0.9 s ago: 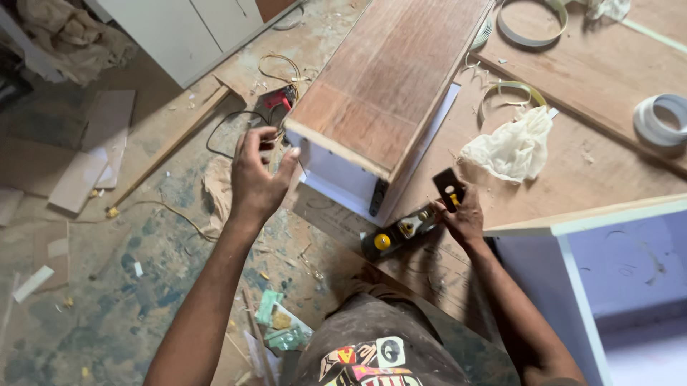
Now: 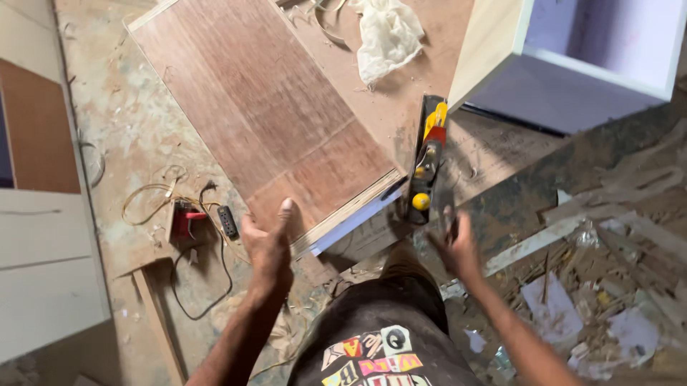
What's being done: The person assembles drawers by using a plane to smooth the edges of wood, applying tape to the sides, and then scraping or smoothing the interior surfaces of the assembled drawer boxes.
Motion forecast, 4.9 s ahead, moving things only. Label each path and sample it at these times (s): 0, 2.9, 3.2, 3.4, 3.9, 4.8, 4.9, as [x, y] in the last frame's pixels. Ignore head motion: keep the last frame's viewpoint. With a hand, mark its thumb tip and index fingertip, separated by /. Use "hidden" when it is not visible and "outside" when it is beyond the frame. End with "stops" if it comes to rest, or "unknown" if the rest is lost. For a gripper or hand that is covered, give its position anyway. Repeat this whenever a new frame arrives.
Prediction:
plywood drawer box with lavender lining: [274, 123] [290, 144] [292, 140] [285, 144] [287, 139] [285, 135] [285, 129]
flat dark steel plane blade: [450, 217] [344, 242] [343, 240] [330, 254] [351, 235] [365, 227] [358, 231]
left hand: [288, 204]/[269, 204] [404, 182]/[401, 167] [409, 186]/[408, 158] [404, 184]/[400, 162] [406, 188]/[386, 165] stops
right hand: [426, 230]/[449, 213] [330, 248]/[348, 244] [323, 250]/[341, 246] [325, 250]/[343, 247] [338, 238]/[356, 234] [351, 231]/[369, 228] [355, 227]/[372, 225]

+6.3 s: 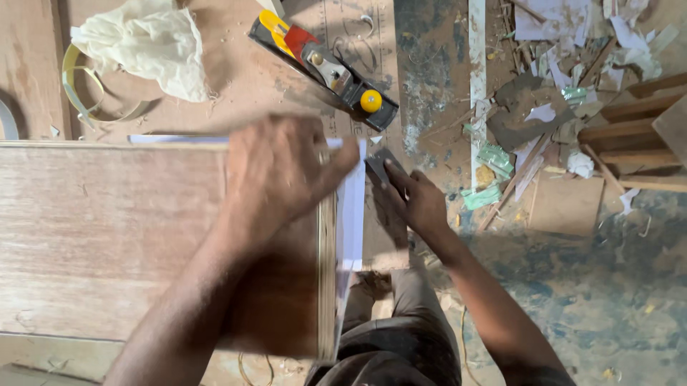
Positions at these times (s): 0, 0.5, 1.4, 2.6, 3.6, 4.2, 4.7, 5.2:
plywood drawer box with lavender lining: [172, 241] [191, 218] [199, 224] [184, 199] [148, 212] [145, 221] [135, 241] [156, 251]
flat dark steel plane blade: [384, 172] [390, 191] [385, 200] [374, 163] [371, 153] [325, 150] [264, 142] [259, 138]
left hand: [354, 151]/[310, 153] [370, 196]/[328, 193] [359, 208]/[355, 189] [357, 193]/[338, 185] [349, 201]/[350, 181] [362, 219]/[349, 202] [370, 232]/[354, 214] [370, 239]/[363, 233]
right hand: [385, 186]/[387, 162] [389, 211]/[390, 184] [378, 216]/[387, 191] [385, 180]/[373, 160] [368, 162]/[349, 147] [332, 159]/[313, 144] [283, 151]/[267, 140] [268, 146]/[245, 131]

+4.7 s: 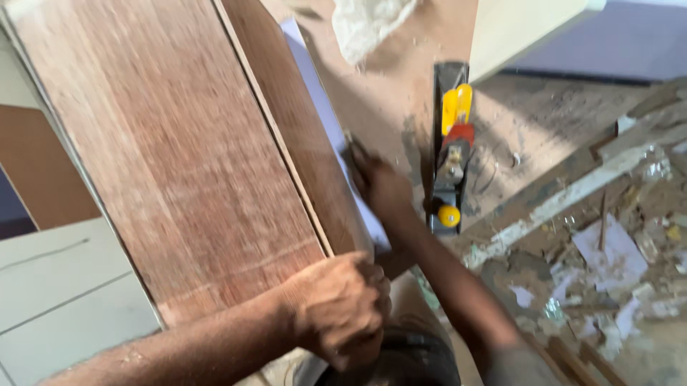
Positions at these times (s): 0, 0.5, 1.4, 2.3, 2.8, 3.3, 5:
plywood drawer box with lavender lining: [204, 166] [205, 167] [215, 161] [187, 156] [176, 152] [176, 169] hidden
flat dark steel plane blade: [354, 159] [354, 152] [344, 131] [343, 164] [341, 136] [347, 122] [372, 176]
left hand: [351, 355]/[355, 325] [344, 341]/[344, 330] [334, 343]/[320, 341] [307, 37]/outside [302, 39]/outside [311, 56]/[293, 1] unknown
right hand: [358, 180]/[357, 159] [353, 163]/[352, 137] [343, 150]/[344, 127] [339, 163]/[349, 138] [337, 157]/[348, 135] [333, 150]/[344, 137] [354, 193]/[373, 179]

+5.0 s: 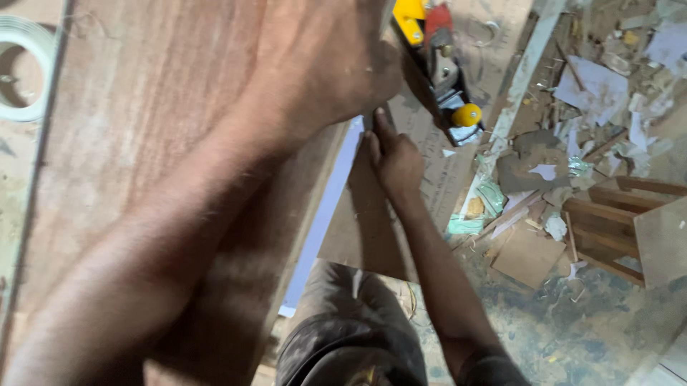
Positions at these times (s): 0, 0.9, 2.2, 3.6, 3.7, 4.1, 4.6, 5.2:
plywood drawer box with lavender lining: hidden [311, 142] [312, 165] [377, 168] [378, 163] [375, 147] [385, 135] [373, 145]
flat dark steel plane blade: [378, 120] [408, 203] [419, 189] [435, 221] [426, 211] [448, 218] [447, 209] [435, 202]
right hand: [371, 149]/[380, 123] [394, 212]/[411, 193] [414, 210]/[424, 186] [429, 237]/[427, 219] [423, 230]/[424, 208] [445, 238]/[446, 225] [452, 231]/[450, 207] [442, 220]/[437, 205]

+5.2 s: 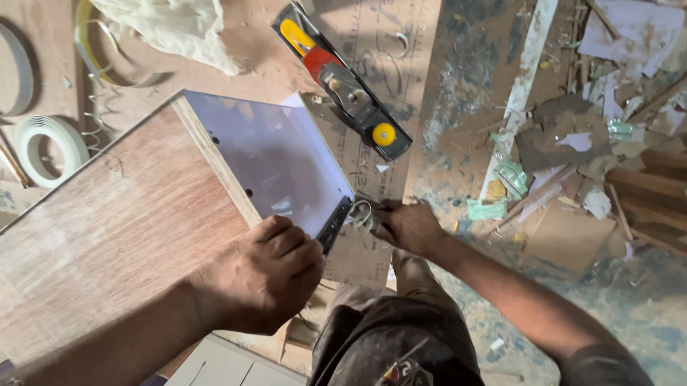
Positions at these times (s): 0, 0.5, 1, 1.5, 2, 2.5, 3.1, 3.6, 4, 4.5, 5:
plywood drawer box with lavender lining: [166, 231] [165, 236] [158, 237] [163, 245] [160, 234] [158, 233] [138, 246] [139, 269] [168, 307] [175, 311] [167, 297]
flat dark steel plane blade: [368, 211] [372, 205] [362, 183] [373, 190] [365, 183] [360, 179] [359, 169] [354, 196] [387, 248] [384, 231] [380, 226]
left hand: [308, 286]/[309, 266] [295, 296]/[288, 284] [291, 295]/[285, 285] [288, 305]/[282, 283] [297, 277]/[278, 279] [290, 301]/[282, 283] [301, 289]/[301, 254] [201, 132]/[160, 117] [287, 213]/[239, 185] [298, 236]/[267, 198] [296, 243]/[265, 192]
right hand: [374, 229]/[373, 213] [372, 220]/[367, 195] [372, 203]/[357, 187] [378, 208]/[371, 182] [368, 201]/[357, 180] [365, 196]/[354, 175] [370, 189]/[365, 153] [353, 211]/[355, 217] [387, 262]/[390, 230] [384, 247]/[383, 217] [379, 243]/[377, 215]

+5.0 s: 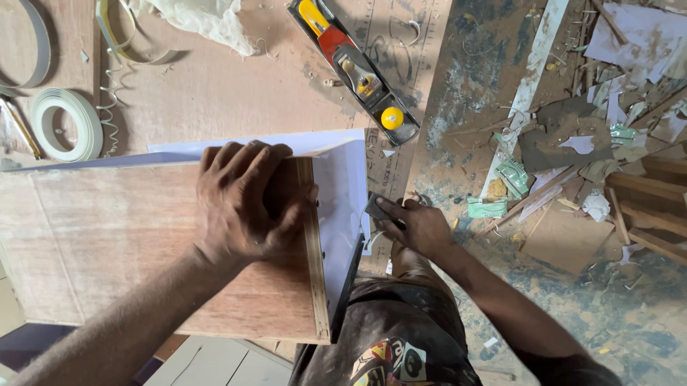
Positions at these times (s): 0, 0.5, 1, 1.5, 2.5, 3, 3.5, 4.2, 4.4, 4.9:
plywood drawer box with lavender lining: [188, 241] [187, 241] [187, 236] [183, 228] [188, 255] [174, 245] [172, 247] [150, 289] [166, 315] [193, 304]
flat dark steel plane blade: [383, 210] [382, 210] [379, 195] [379, 190] [383, 180] [381, 162] [378, 152] [410, 201] [439, 225] [418, 243]
left hand: [308, 203]/[282, 154] [309, 201]/[281, 157] [308, 195]/[281, 155] [305, 191]/[281, 149] [308, 203]/[289, 156] [307, 202]/[286, 156] [310, 203]/[284, 158] [331, 234]/[295, 173] [356, 335]/[350, 261] [324, 308]/[300, 244]
right hand: [381, 226]/[380, 200] [380, 222]/[377, 198] [376, 203]/[375, 179] [377, 202]/[378, 177] [380, 191]/[377, 168] [376, 175]/[375, 153] [376, 161]/[373, 141] [406, 218]/[416, 173] [430, 244]/[442, 201] [416, 258]/[414, 232]

